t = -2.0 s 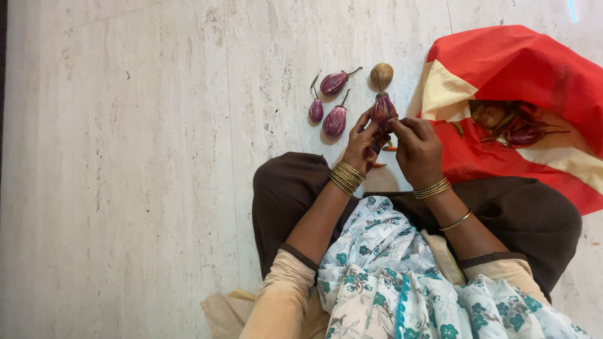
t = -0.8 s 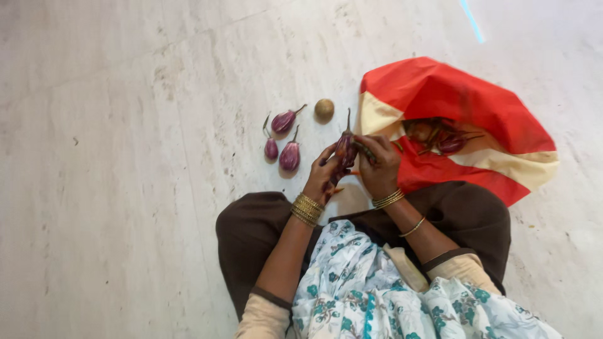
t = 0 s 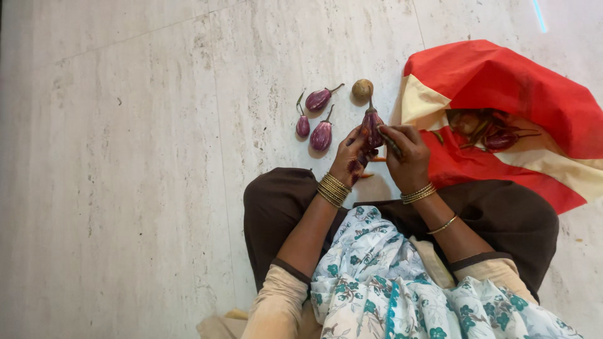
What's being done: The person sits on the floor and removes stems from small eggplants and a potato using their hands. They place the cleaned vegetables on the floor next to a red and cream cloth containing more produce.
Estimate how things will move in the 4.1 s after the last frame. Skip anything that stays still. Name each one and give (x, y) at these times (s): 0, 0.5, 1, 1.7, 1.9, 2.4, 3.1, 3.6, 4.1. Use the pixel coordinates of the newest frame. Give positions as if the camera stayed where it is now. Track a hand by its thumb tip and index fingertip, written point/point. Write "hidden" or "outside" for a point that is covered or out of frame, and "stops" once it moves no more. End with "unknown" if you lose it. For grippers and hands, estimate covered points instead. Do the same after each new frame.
left hand: (364, 131)/(371, 122) (374, 137)/(379, 123) (366, 131)/(370, 117) (363, 128)/(370, 119) (371, 133)/(378, 123) (360, 126)/(368, 115) stops
right hand: (388, 141)/(383, 127) (396, 134)/(393, 121) (387, 142)/(380, 129) (382, 146)/(375, 134) (390, 138)/(386, 126) (383, 143)/(377, 131) stops

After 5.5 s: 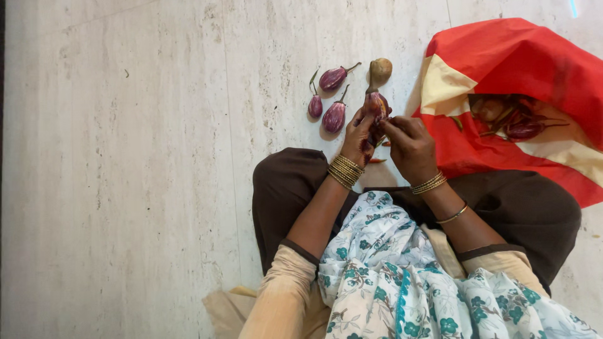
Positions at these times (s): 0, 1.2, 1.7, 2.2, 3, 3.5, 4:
purple striped eggplant with long stem: (376, 106) (395, 115) (389, 108) stops
left hand: (370, 108)/(378, 105) (392, 117)/(393, 108) (379, 109)/(388, 105) stops
right hand: (394, 134)/(383, 121) (414, 117)/(409, 105) (405, 126)/(399, 114) (403, 132)/(395, 118) (403, 128)/(395, 117) (400, 132)/(391, 119) (405, 127)/(396, 112)

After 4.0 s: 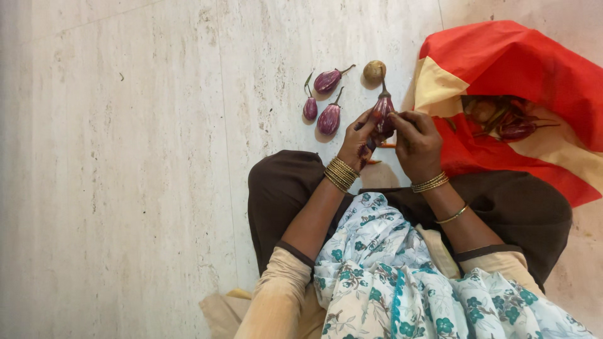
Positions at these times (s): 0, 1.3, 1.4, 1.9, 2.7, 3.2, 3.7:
purple striped eggplant with long stem: (383, 111) (394, 109) (386, 103) (396, 106) (381, 104) (388, 107) (390, 104)
right hand: (402, 130)/(393, 114) (409, 122)/(403, 107) (403, 126)/(395, 113) (413, 119)/(405, 105) (397, 130)/(388, 117) (405, 124)/(399, 112) (405, 125)/(397, 112)

